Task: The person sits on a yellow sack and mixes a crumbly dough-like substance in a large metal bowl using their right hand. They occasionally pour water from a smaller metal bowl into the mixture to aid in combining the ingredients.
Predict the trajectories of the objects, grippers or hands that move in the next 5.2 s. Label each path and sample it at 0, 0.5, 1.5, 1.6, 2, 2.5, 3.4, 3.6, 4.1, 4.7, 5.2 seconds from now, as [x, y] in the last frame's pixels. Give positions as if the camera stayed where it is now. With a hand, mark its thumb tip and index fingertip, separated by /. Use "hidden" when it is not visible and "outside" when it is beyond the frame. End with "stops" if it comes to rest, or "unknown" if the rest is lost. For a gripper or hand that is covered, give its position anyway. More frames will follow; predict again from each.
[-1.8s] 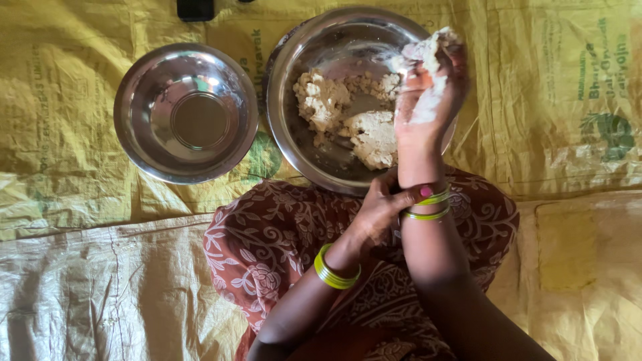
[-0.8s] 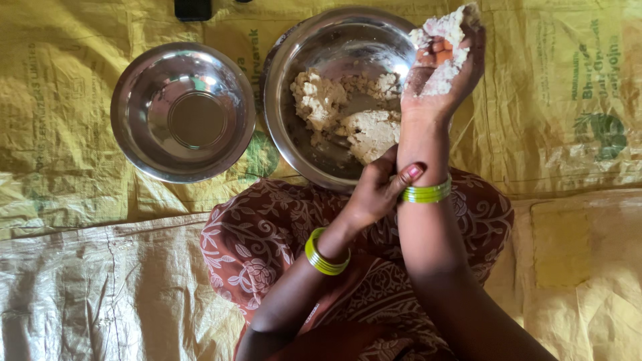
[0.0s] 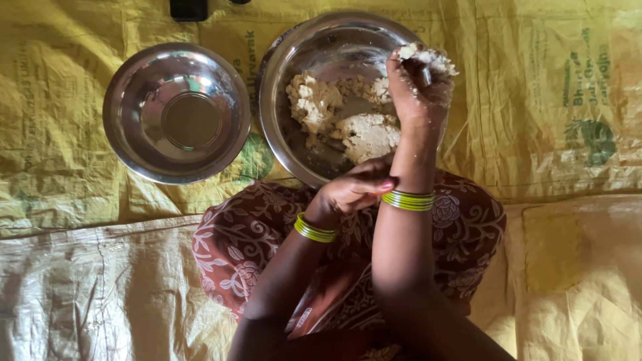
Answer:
crumbly pale dough: [353, 121] [353, 121] [353, 121] [353, 121] [347, 114] [344, 112] [348, 127] [340, 120] [338, 111] [351, 111] [341, 121]
left hand: [400, 183]/[416, 159] [397, 177]/[401, 159] [367, 160]/[368, 161] [315, 129]/[306, 125] [289, 111]/[255, 96] [289, 122]/[255, 107] [288, 116]/[255, 101] [289, 112]/[253, 98] [290, 122]/[253, 99] stops
right hand: [428, 62]/[425, 48] [445, 37]/[447, 39] [383, 69]/[392, 60] [383, 86]/[392, 78] [362, 166]/[354, 126] [354, 126]/[354, 101] [377, 130]/[381, 111] [375, 151]/[348, 126] [357, 124]/[346, 112] [397, 147]/[381, 122] [355, 143]/[363, 110]

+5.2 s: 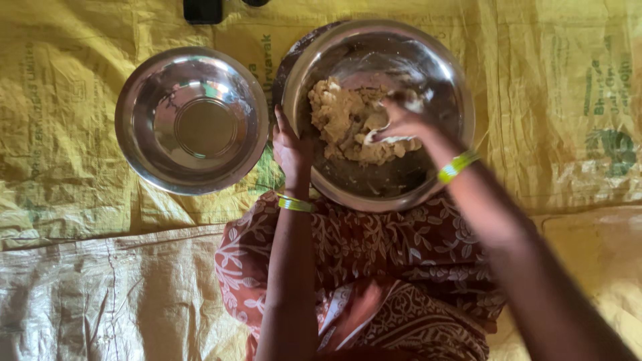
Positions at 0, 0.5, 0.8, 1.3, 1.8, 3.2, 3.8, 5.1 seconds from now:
large steel mixing bowl: [378, 115] [380, 102] [380, 109] [374, 111] [375, 112] [377, 110] [383, 104] [382, 109]
crumbly pale dough: [365, 125] [365, 113] [364, 118] [365, 125] [368, 130] [377, 132] [360, 119] [389, 130]
right hand: [373, 147]/[381, 113] [358, 155]/[366, 129] [356, 140]/[367, 118] [400, 161]/[386, 138] [406, 122]/[415, 96] [408, 160]/[418, 99] [370, 144]/[374, 107] [403, 119]/[413, 97]

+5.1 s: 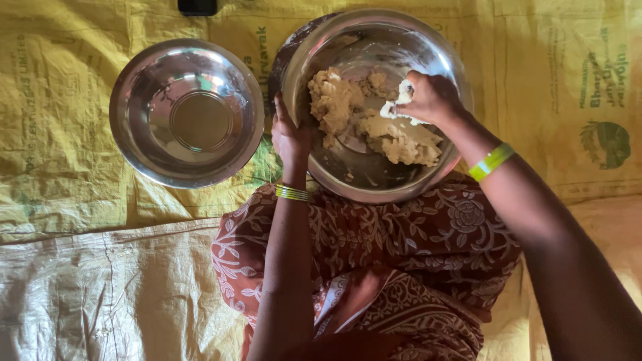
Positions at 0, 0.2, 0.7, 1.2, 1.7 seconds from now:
crumbly pale dough: [383, 125] [368, 120] [363, 109] [368, 114] [378, 132]
right hand: [399, 115]/[409, 93] [376, 157]/[369, 120] [364, 116]/[367, 101] [388, 143]/[386, 110] [410, 160]/[404, 140]

